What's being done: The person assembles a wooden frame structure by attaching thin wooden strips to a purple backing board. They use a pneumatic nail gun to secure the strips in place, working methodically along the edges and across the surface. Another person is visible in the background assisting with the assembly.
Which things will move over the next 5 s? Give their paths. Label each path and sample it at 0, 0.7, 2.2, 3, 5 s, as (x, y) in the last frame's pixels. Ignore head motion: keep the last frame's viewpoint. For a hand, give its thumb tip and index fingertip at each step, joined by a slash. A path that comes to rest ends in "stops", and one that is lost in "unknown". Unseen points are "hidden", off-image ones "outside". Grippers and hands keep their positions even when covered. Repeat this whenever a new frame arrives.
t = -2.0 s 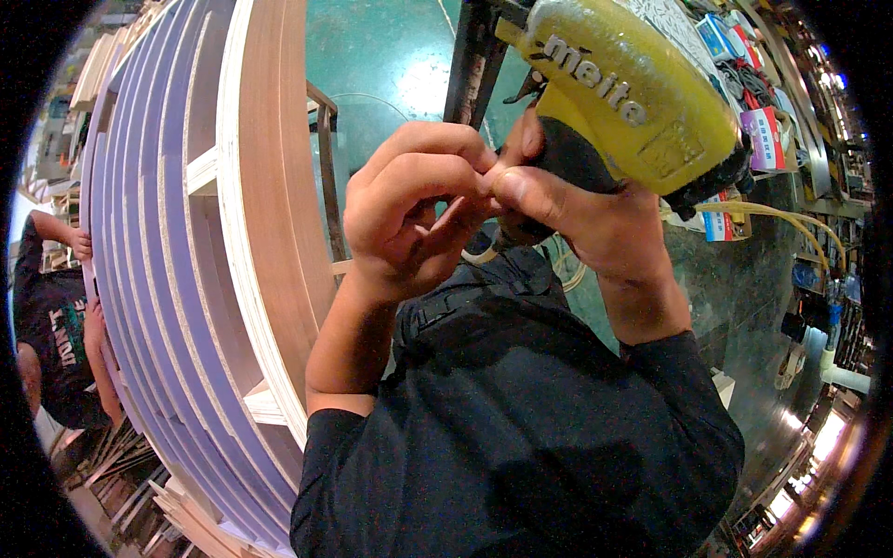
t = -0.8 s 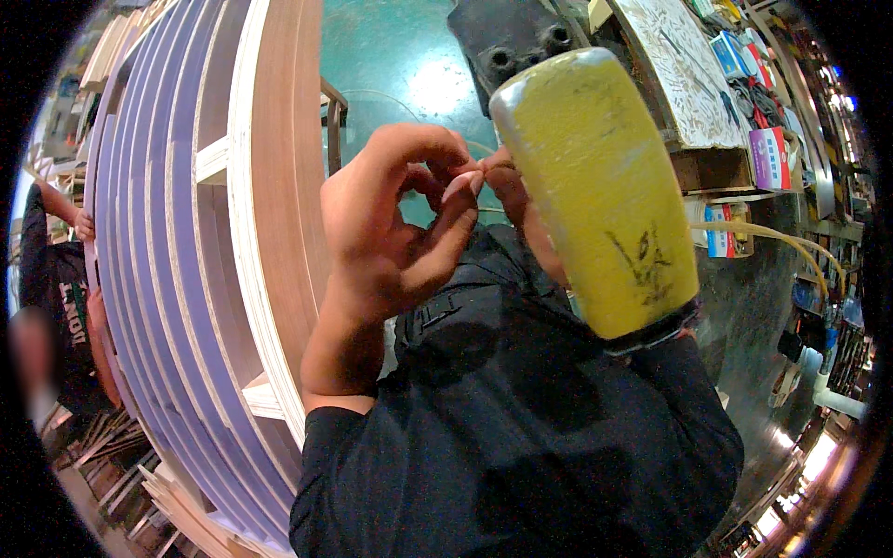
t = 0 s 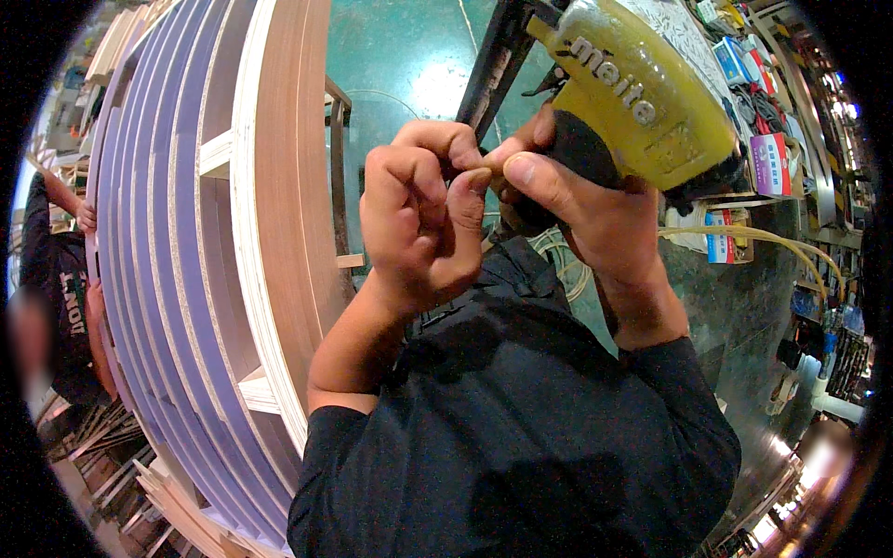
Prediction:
yellow pneumatic nail gun: (631, 95) (631, 112) (407, 186) (234, 308) (242, 325)
left hand: (480, 172)/(439, 179) (471, 173)/(445, 136) (311, 434)/(303, 431) (306, 445)/(303, 444) (331, 410)/(262, 390)
right hand: (507, 165)/(511, 146) (513, 187)/(503, 147) (444, 194)/(425, 179) (259, 324)/(247, 309) (262, 324)/(251, 315)

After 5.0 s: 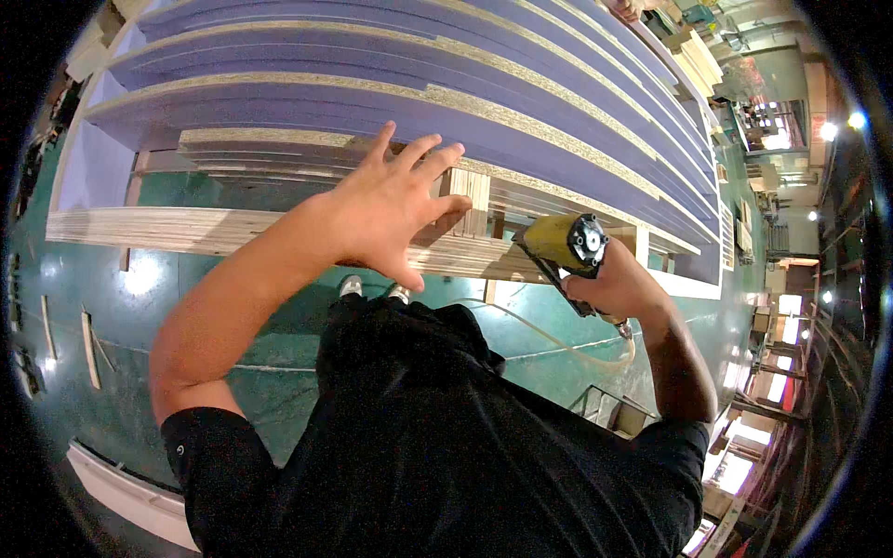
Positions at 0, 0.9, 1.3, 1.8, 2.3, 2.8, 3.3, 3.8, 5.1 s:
yellow pneumatic nail gun: (561, 244) (519, 151) (526, 156) (522, 158) (535, 167) (669, 231) (659, 220) (655, 215) (693, 266)
left hand: (412, 277)/(465, 197) (416, 264)/(466, 194) (415, 262)/(463, 193) (412, 258)/(459, 194) (413, 260)/(458, 194) (560, 266)/(599, 214) (596, 281)/(622, 230) (599, 283)/(632, 238) (648, 315)/(650, 301)
right hand: (569, 285)/(561, 255) (540, 190)/(527, 150) (544, 196)/(533, 151) (541, 202)/(532, 161) (552, 211)/(548, 170) (675, 257)/(676, 223) (665, 249)/(660, 218) (664, 243)/(659, 214) (689, 280)/(692, 256)

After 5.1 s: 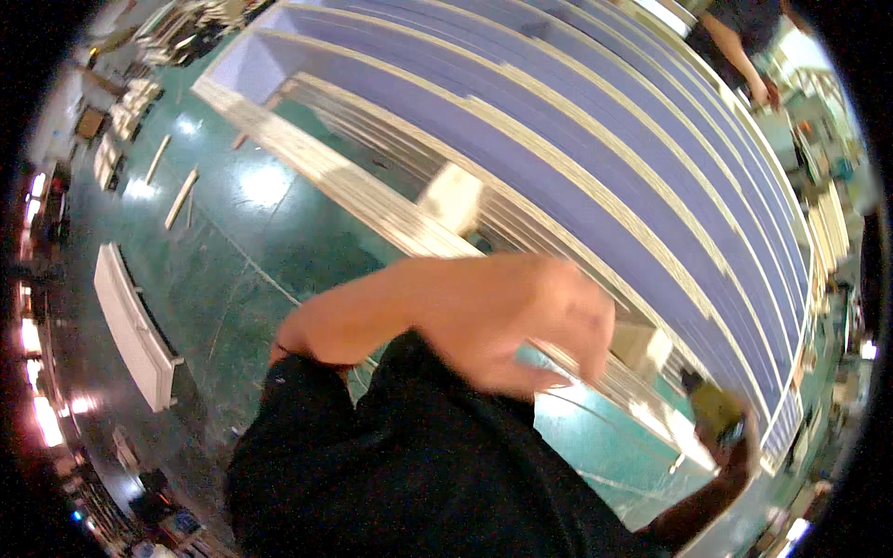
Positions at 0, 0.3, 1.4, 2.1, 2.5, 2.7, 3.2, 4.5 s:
yellow pneumatic nail gun: (716, 412) (581, 446) (365, 260) (237, 220) (187, 141) (175, 81) (195, 62) (234, 43)
left hand: (557, 399)/(571, 384) (203, 457)/(170, 516) (69, 139)/(72, 142) (84, 76)/(83, 70) (145, 55)/(149, 51) (184, 87)/(183, 87) (213, 62)/(216, 62) (265, 47)/(266, 47)
right hand: (702, 427)/(720, 399) (560, 460)/(569, 431) (354, 264)/(363, 267) (231, 218)/(236, 223) (176, 144)/(190, 143) (165, 88)/(180, 80) (188, 62)/(208, 61) (222, 46)/(238, 46)

